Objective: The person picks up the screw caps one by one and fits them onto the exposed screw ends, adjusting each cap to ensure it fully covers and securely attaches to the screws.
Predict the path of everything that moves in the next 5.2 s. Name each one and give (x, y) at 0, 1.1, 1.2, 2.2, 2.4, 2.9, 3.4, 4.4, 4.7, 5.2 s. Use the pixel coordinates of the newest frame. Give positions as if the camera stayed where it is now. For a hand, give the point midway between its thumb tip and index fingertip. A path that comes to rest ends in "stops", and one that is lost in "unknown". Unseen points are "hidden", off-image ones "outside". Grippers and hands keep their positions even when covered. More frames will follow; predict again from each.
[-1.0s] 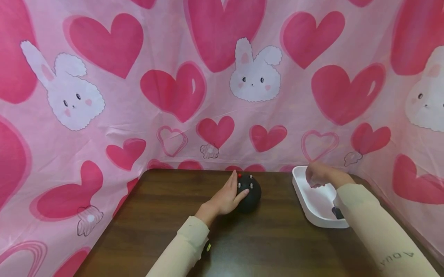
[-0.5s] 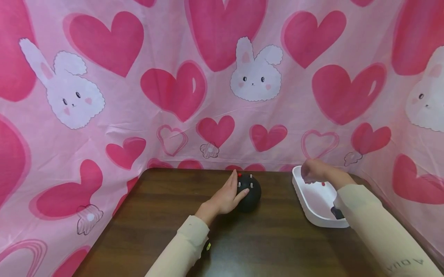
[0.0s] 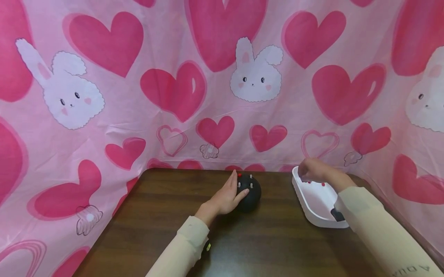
red screw cap: hidden hidden hidden (284, 173) (282, 173) (277, 173) (273, 173) (265, 172) (261, 172) (258, 172)
right hand: (301, 180) (295, 177) (294, 178) (284, 175) (282, 175) (278, 175) (272, 176) (263, 175) (260, 175) (258, 174)

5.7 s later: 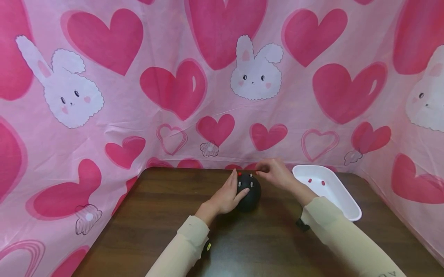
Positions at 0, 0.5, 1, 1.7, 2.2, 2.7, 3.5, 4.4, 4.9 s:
right hand: (255, 173) (251, 173) (250, 175) (249, 176) (254, 178) (263, 176) (276, 172) (294, 171) unknown

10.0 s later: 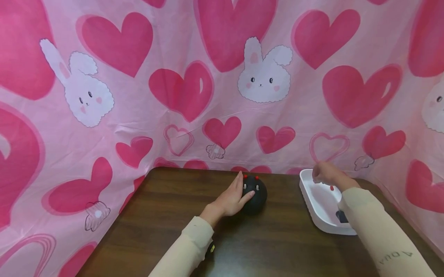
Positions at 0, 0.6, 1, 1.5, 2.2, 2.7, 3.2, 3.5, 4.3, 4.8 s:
red screw cap: hidden hidden (309, 171) (305, 171) (300, 170) (295, 170) (290, 168) (287, 168) (280, 167) (276, 167)
right hand: (317, 182) (311, 175) (309, 173) (306, 171) (300, 171) (296, 171) (290, 170) (287, 169) (280, 168) (276, 168)

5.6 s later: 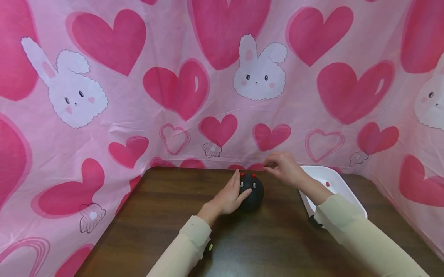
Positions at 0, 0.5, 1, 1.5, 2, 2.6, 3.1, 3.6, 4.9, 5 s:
red screw cap: (264, 168) (259, 170) (253, 173) (248, 175) (244, 179) (241, 181) stops
right hand: (263, 169) (258, 173) (253, 175) (248, 178) (243, 182) (240, 183) (240, 187) (242, 187) (277, 181) (281, 181)

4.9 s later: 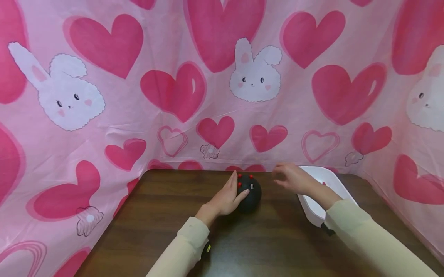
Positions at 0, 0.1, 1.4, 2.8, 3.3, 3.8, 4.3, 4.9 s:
right hand: (274, 182) (278, 181) (308, 173) unknown

